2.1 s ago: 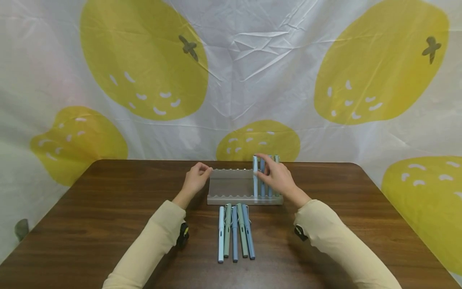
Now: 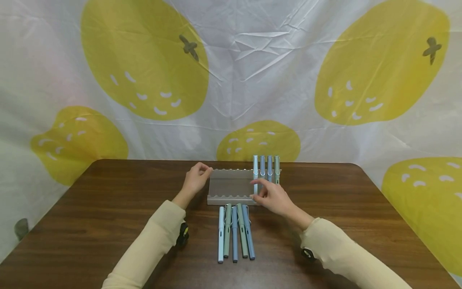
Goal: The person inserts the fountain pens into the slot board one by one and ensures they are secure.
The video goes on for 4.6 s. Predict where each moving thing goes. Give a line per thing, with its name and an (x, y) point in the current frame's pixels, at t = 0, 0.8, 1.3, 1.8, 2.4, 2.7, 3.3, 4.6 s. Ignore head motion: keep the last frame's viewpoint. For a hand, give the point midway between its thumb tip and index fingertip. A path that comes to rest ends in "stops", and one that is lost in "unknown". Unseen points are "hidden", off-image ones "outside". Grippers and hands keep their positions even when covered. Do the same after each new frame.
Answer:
blue fountain pen: (248, 231) (248, 231) (255, 232) (261, 233) (260, 236) (260, 235) (260, 229) (257, 194)
right hand: (252, 187) (248, 204) (249, 207) (250, 209) (248, 211) (248, 210) (248, 201) (255, 170)

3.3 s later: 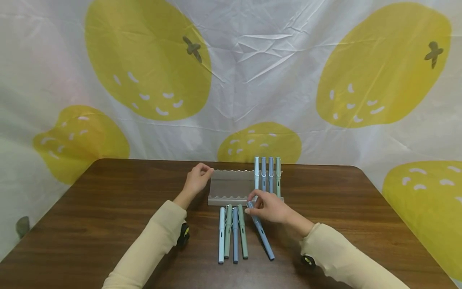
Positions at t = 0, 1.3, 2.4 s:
blue fountain pen: (261, 230) (258, 195) (253, 175)
right hand: (249, 202) (256, 171) (256, 156)

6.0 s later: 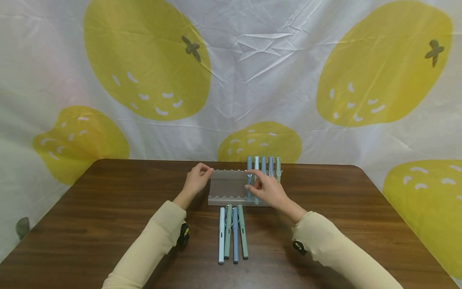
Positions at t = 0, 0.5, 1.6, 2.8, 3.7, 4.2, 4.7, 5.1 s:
green fountain pen: (243, 231) (243, 231) (248, 235) (255, 228) (252, 208) (250, 195) (248, 184) (247, 176)
right hand: (247, 177) (247, 196) (244, 211) (247, 203) (249, 184) (250, 175) (250, 164) (249, 157)

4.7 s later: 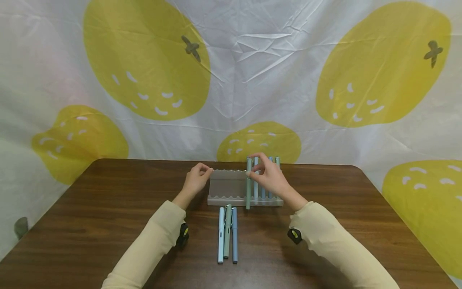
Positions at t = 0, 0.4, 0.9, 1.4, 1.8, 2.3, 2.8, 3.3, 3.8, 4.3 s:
green fountain pen: (248, 184) (248, 176) (245, 175) (244, 178) (244, 178) (244, 177) stops
right hand: (249, 164) (249, 157) (248, 157) (245, 163) (245, 164) (244, 163) (244, 162) (243, 162) (244, 164) (244, 180)

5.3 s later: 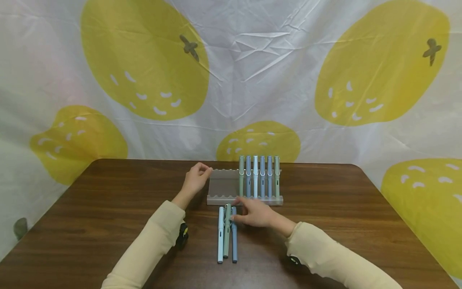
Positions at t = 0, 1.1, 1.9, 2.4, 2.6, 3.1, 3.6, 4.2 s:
blue fountain pen: (235, 234) (249, 235) (243, 214) (242, 198) (242, 193) (239, 179) (237, 173) (236, 178)
right hand: (234, 207) (240, 210) (238, 190) (240, 176) (241, 171) (241, 160) (240, 157) (237, 162)

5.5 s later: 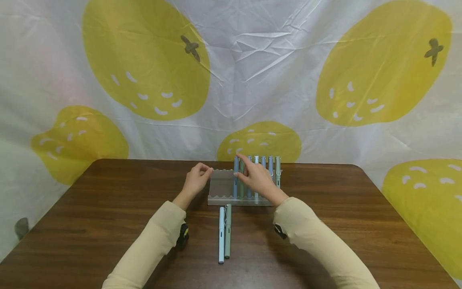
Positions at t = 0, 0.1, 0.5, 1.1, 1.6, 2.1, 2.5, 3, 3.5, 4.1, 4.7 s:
green fountain pen: (228, 230) (228, 230) (228, 230) (228, 230) (228, 230) (228, 230) (228, 230) (233, 236) (235, 239) (241, 237) (241, 223)
right hand: (237, 163) (237, 162) (237, 162) (237, 162) (237, 174) (234, 198) (229, 208) (232, 212) (231, 215) (233, 211) (236, 196)

